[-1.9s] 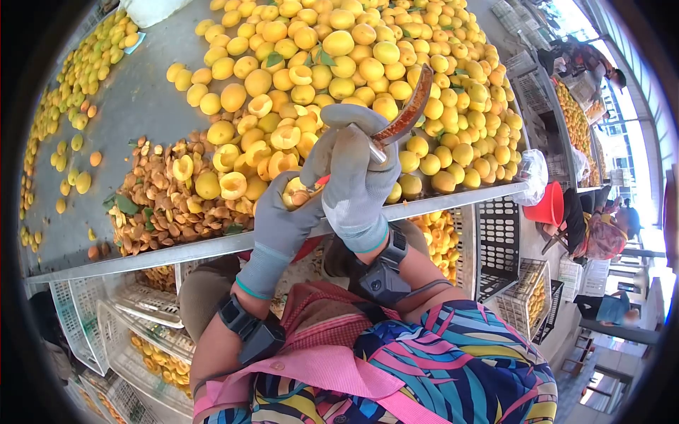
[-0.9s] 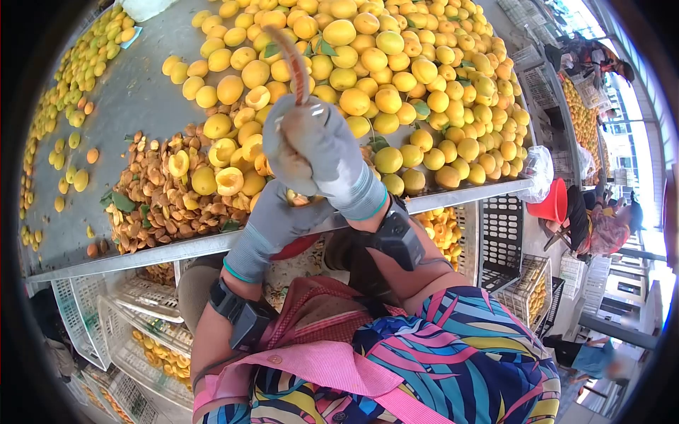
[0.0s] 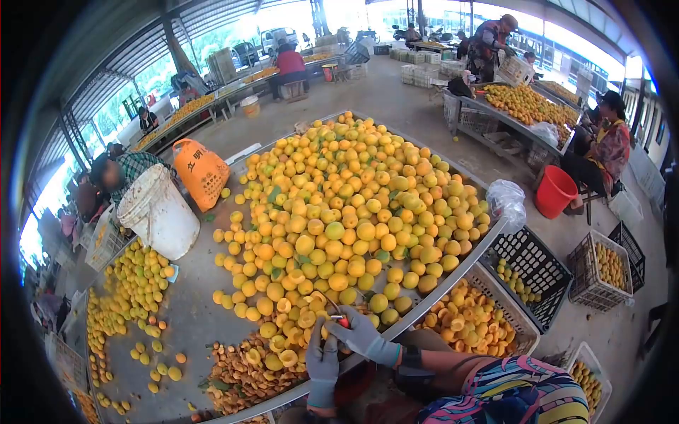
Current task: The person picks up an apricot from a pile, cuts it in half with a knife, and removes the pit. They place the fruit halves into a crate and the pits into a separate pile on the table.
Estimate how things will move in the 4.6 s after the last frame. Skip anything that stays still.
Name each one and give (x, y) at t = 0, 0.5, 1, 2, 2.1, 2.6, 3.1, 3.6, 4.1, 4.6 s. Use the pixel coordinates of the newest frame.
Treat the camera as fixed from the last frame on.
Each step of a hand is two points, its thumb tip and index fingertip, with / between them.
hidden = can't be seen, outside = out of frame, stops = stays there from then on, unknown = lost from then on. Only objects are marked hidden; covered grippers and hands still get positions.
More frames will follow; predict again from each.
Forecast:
curved knife with red handle: (341, 316) (342, 320) (384, 307) (395, 281) (389, 281) (386, 288) (389, 287) (395, 284) (402, 271) (379, 285)
orange apricot half: (328, 330) (319, 337) (317, 342) hidden hidden hidden hidden hidden hidden hidden
left hand: (329, 335)/(320, 320) (314, 338)/(311, 328) (315, 347)/(305, 336) (324, 341)/(302, 332) (325, 342)/(304, 333) (322, 341)/(306, 334) (321, 343)/(303, 334) (308, 346)/(298, 339) stops
right hand: (328, 323)/(331, 311) (336, 333)/(332, 323) (373, 313)/(371, 312) (394, 293)/(398, 286) (388, 297)/(392, 289) (387, 303)/(389, 292) (387, 299)/(386, 289) (387, 291)/(391, 294) (392, 281)/(394, 280) (380, 298)/(384, 284)

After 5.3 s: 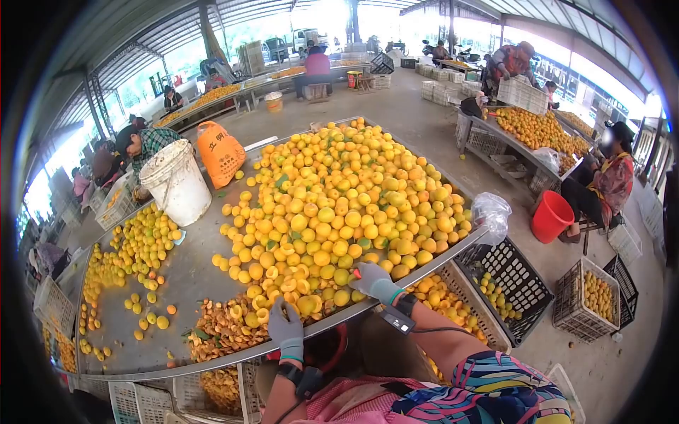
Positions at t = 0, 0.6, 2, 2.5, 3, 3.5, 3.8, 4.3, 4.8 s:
curved knife with red handle: (355, 272) (353, 277) (337, 335) (340, 338) (339, 332) (329, 344) (334, 344) stops
yellow-green apricot with orange blush: hidden hidden (319, 333) (310, 335) (294, 327) (304, 338) (309, 340) (313, 339) (316, 341)
left hand: (287, 305)/(280, 300) (289, 305)/(281, 299) (314, 337)/(321, 326) (306, 339)/(310, 328) (281, 334)/(293, 316) (292, 343)/(307, 319) (301, 348)/(313, 321) (315, 347)/(313, 321) (325, 346)/(318, 330)
right hand: (351, 283)/(360, 274) (350, 288)/(355, 274) (321, 328)/(320, 314) (326, 330)/(324, 319) (337, 328)/(325, 315) (335, 355)/(323, 324) (339, 357)/(328, 322) stops

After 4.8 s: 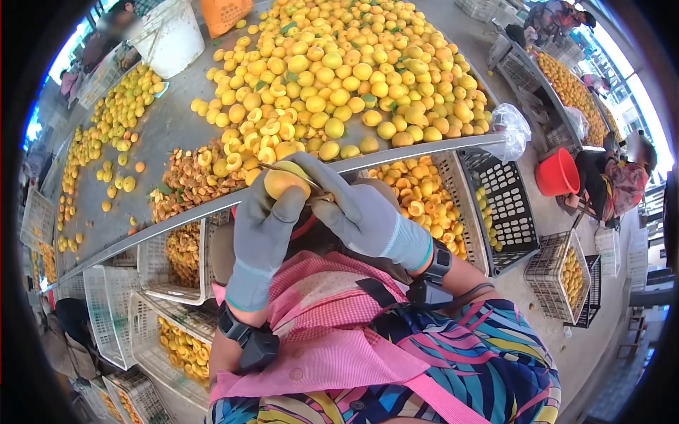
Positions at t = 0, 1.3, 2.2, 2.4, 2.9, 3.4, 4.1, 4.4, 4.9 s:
yellow-green apricot with orange blush: (286, 181) (278, 175) (273, 176) (273, 183) (269, 188) (276, 186) (273, 183) stops
left hand: (298, 189)/(292, 170) (293, 189)/(289, 152) (282, 197)/(283, 151) (278, 203)/(274, 156) (268, 210)/(269, 168) (289, 205)/(277, 169) (258, 194)/(268, 161) (287, 191)/(279, 158) (299, 186)/(277, 153)
right hand: (316, 208)/(308, 148) (314, 211)/(308, 159) (310, 211)/(303, 154) (314, 218)/(305, 162) (311, 224)/(302, 152) (310, 218)/(303, 150) (305, 214)/(299, 147) (304, 216)/(301, 147) (305, 208)/(297, 150)

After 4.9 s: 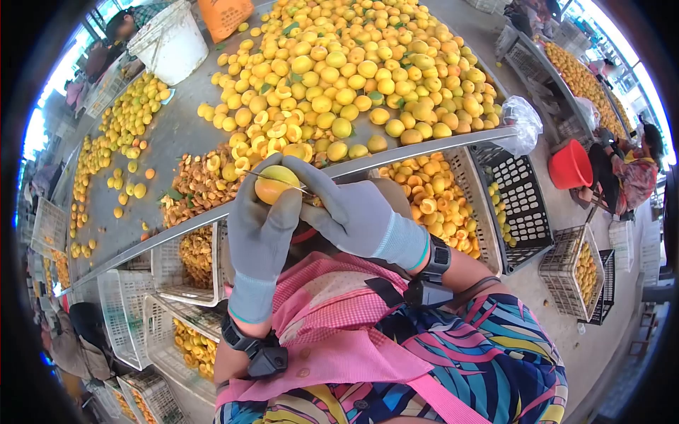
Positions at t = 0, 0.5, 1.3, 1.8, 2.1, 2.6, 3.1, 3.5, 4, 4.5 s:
curved knife with red handle: (309, 194) (281, 169) (261, 153) (267, 154) (270, 147) (271, 156) (263, 162) (259, 163) (269, 140) (282, 135)
yellow-green apricot with orange blush: (277, 185) (260, 163) (249, 148) (255, 155) (259, 145) (258, 149) (251, 155) (250, 158) (244, 146) (250, 153)
left hand: (300, 193)/(278, 159) (278, 159)/(273, 158) (261, 147)/(261, 136) (263, 164)/(264, 143) (267, 152)/(265, 139) (267, 145)/(261, 144) (261, 151)/(256, 148) (258, 163)/(260, 150) (247, 145)/(250, 134) (255, 152)/(257, 142)
right hand: (307, 214)/(297, 155) (273, 181)/(259, 139) (257, 169)/(239, 142) (261, 170)/(244, 144) (260, 162)/(250, 136) (263, 167)/(259, 140) (254, 177)/(251, 151) (249, 175)/(242, 145) (251, 145)/(256, 131) (264, 141)/(273, 123)

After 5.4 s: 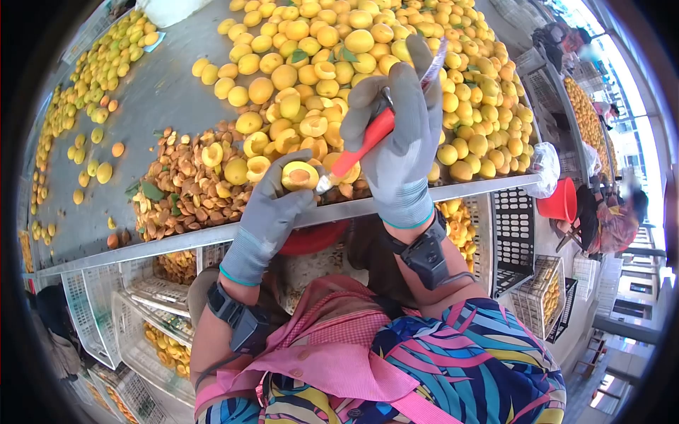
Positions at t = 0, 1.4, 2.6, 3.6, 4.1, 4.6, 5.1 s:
curved knife with red handle: (390, 112) (405, 125) (381, 99) (333, 131) (350, 134) (438, 96) (346, 118)
yellow-green apricot with orange blush: (299, 177) (332, 172) (338, 180) hidden hidden (359, 169) (343, 162)
left hand: (311, 188)/(308, 153) (362, 180)/(339, 160) (362, 187)/(360, 166) (358, 195)/(354, 178) (361, 211)/(365, 186) (369, 184)/(368, 159) (337, 146)/(324, 109)
right hand: (406, 74)/(406, 46) (357, 122)/(356, 113) (355, 101)/(350, 135) (310, 161)/(308, 148) (318, 170)/(320, 167) (421, 80)/(400, 106) (330, 123)/(333, 122)

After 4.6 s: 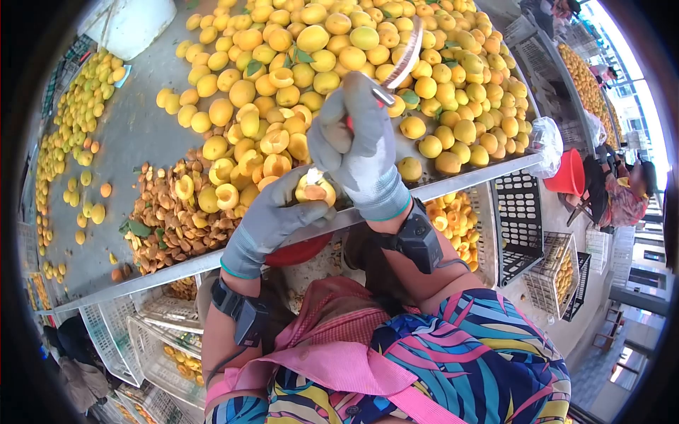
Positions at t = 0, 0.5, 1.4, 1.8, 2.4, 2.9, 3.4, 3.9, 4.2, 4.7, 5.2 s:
curved knife with red handle: (380, 98) (295, 135) (365, 105) (358, 122) (333, 115) (349, 99) (309, 145) (364, 97) (342, 100) (265, 154) (349, 121)
yellow-green apricot with orange blush: (315, 190) (297, 184) (269, 176) (290, 183) (293, 183) (297, 180) (302, 198) (300, 189) (259, 159) (253, 167) hidden
left hand: (325, 207)/(326, 175) (287, 170)/(268, 131) (290, 178)/(281, 159) (313, 186)/(303, 169) (319, 189)/(302, 168) (309, 178)/(318, 171) (310, 208)/(301, 163) (288, 162)/(315, 173) (255, 146)/(272, 134) (235, 169)/(248, 146) (232, 163)/(241, 145)
right hand: (354, 82)/(333, 121) (275, 146)/(283, 141) (322, 101)/(311, 109) (318, 115)/(306, 135) (295, 126)/(290, 131) (323, 93)/(317, 137) (273, 153)/(282, 157) (346, 90)/(330, 117) (319, 96)/(308, 105) (253, 177)/(254, 154) (335, 140)/(337, 131)

